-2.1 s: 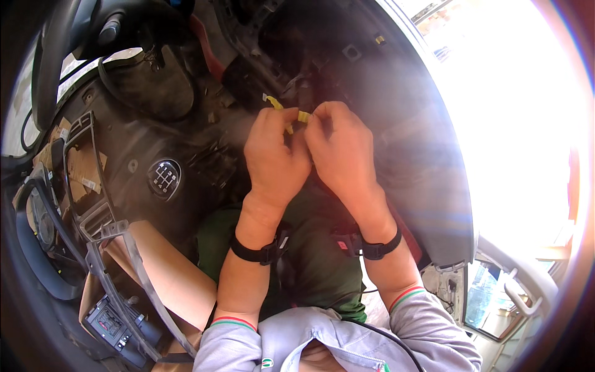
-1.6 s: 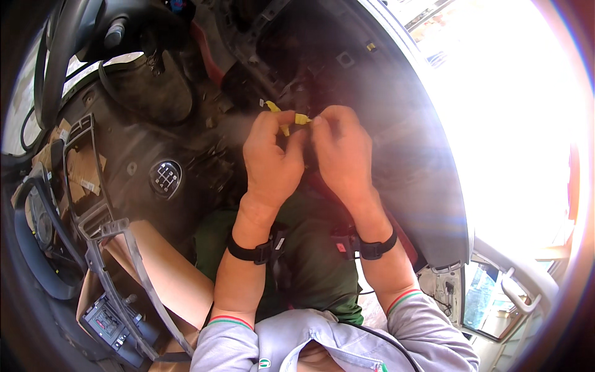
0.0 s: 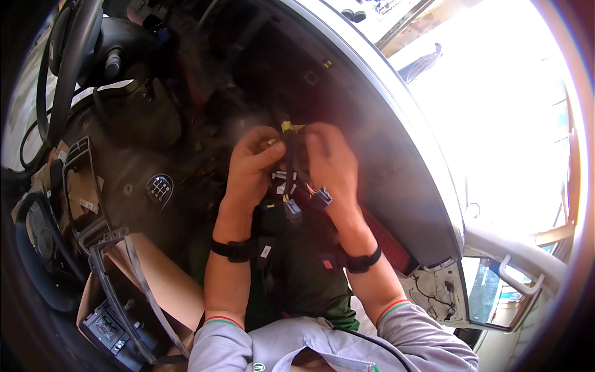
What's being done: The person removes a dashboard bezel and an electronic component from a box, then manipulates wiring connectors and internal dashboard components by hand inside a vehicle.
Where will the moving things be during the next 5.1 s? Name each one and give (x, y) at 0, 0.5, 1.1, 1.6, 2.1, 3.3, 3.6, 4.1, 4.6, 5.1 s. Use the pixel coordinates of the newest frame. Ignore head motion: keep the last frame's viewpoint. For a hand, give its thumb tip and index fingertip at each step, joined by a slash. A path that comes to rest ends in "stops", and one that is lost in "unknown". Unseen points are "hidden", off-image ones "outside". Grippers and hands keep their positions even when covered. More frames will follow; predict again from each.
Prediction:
yellow tape strip: (287, 127) (301, 135) (306, 129) (302, 131) (286, 133) (307, 115) (305, 115) (306, 117) (308, 116) (313, 112)
black wiring harness with connectors: (291, 166) (301, 180) (320, 177) (314, 177) (305, 176) (293, 151) (302, 175) (292, 170) (286, 165) (289, 165)
left hand: (279, 144)/(280, 136) (295, 150)/(296, 147) (266, 139)/(267, 135) (294, 133)/(291, 132) (271, 131)/(274, 134) (307, 146)/(286, 140) (299, 141)/(281, 137) (288, 135)/(276, 135) (274, 138)/(278, 140) (288, 142)/(288, 129)
right hand: (313, 135)/(314, 126) (305, 154)/(319, 125) (315, 147)/(318, 121) (307, 153)/(306, 127) (302, 146)/(305, 126) (302, 121)/(304, 125) (299, 122)/(300, 128) (303, 122)/(304, 128) (305, 120)/(310, 122) (310, 124)/(320, 122)

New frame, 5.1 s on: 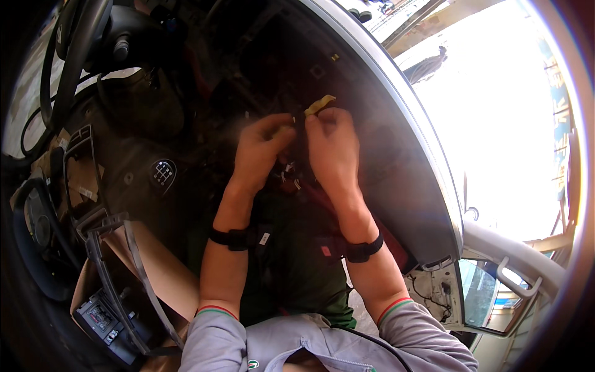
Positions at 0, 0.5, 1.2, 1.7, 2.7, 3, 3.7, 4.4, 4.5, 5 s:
yellow tape strip: (319, 104) (319, 105) (318, 107) (318, 111) (289, 131) (286, 137) (267, 137) (332, 246) (327, 255) (334, 276)
black wiring harness with connectors: (293, 156) (302, 161) (307, 150) (311, 149) (300, 164) (301, 166) (291, 165) stops
left hand: (293, 133)/(293, 121) (301, 127)/(305, 113) (300, 126)/(299, 110) (300, 124)/(307, 109) (282, 131)/(282, 128) (277, 145)/(283, 144) (265, 128)/(266, 137) (326, 256)/(326, 254) (323, 263)/(324, 259) (323, 287)/(325, 288)
right hand: (316, 116)/(325, 115) (307, 125)/(310, 118) (322, 113)/(328, 106) (315, 113)/(317, 137) (305, 134)/(310, 122) (305, 132)/(311, 121) (310, 142)/(318, 121) (337, 251)/(329, 241) (331, 258)/(323, 249) (335, 282)/(313, 281)

